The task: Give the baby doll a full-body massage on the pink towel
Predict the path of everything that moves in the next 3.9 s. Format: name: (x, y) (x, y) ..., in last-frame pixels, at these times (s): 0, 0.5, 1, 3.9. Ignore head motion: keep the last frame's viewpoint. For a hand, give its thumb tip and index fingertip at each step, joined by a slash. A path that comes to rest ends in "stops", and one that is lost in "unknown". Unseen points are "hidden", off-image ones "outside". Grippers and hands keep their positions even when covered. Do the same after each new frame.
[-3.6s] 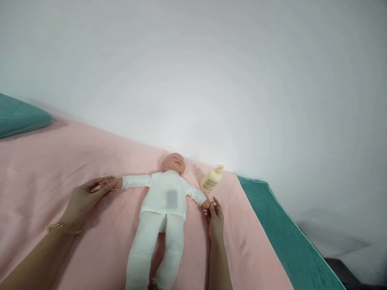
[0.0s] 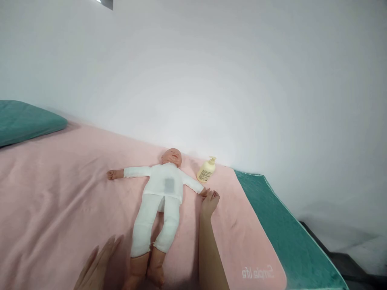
right hand: (211, 189)/(213, 189) (210, 188)/(212, 188) (203, 187)/(208, 183) (187, 186)/(189, 179)

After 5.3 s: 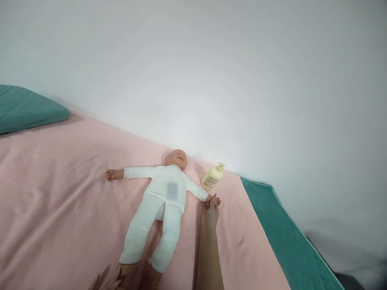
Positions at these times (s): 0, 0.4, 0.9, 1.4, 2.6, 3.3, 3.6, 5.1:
right hand: (214, 193)/(210, 188) (210, 192)/(210, 187) (197, 196)/(202, 188) (180, 201)/(175, 192) (215, 198)/(213, 197) (212, 196)/(214, 193) (185, 200)/(186, 191) (216, 197)/(214, 193)

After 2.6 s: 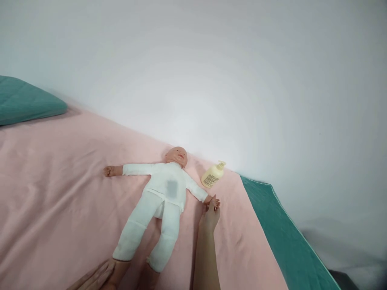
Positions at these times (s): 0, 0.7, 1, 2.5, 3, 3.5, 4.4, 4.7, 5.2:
right hand: (215, 197)/(212, 196) (213, 195)/(215, 192) (185, 198)/(186, 190) (216, 196)/(214, 192) (216, 195)/(214, 192) (179, 198)/(175, 190) (214, 195)/(215, 193) stops

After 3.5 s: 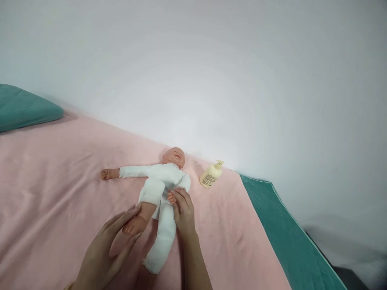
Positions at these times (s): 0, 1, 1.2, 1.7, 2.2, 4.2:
left hand: (134, 231)/(134, 209) (117, 275)/(122, 245) unknown
right hand: (176, 199)/(172, 190) (212, 194)/(213, 192) (212, 195)/(213, 193) (213, 195)/(212, 193) (189, 194)/(191, 186) (185, 198)/(185, 188)

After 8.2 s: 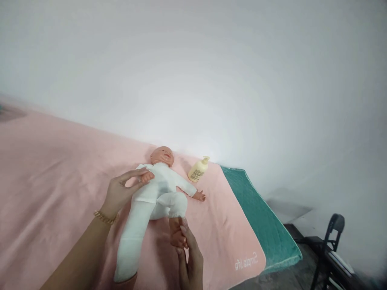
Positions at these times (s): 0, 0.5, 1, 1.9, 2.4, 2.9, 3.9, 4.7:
left hand: (147, 179)/(145, 172) (98, 170)/(95, 168) (104, 168)/(100, 166) (152, 187)/(159, 186) (106, 169)/(103, 165) (99, 173)/(99, 171) (154, 188)/(158, 183) (102, 168)/(101, 164)
right hand: (182, 247)/(183, 227) (166, 267)/(163, 253) (156, 281)/(158, 263) (178, 222)/(180, 203) (177, 259)/(181, 237) (162, 285)/(167, 264) (176, 216)/(175, 200) (173, 273)/(170, 254)

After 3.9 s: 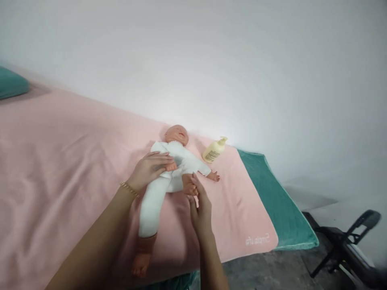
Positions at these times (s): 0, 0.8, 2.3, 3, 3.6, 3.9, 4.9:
left hand: (170, 166)/(174, 162) (122, 145)/(121, 141) (171, 168)/(177, 167) (132, 143)/(131, 140) (121, 145)/(120, 145) (133, 142)/(131, 139) (163, 158)/(163, 151)
right hand: (192, 194)/(192, 179) (189, 241)/(186, 226) (196, 195)/(198, 179) (193, 231)/(192, 216) (183, 252)/(184, 239) (192, 247)/(193, 233) (196, 206)/(199, 191)

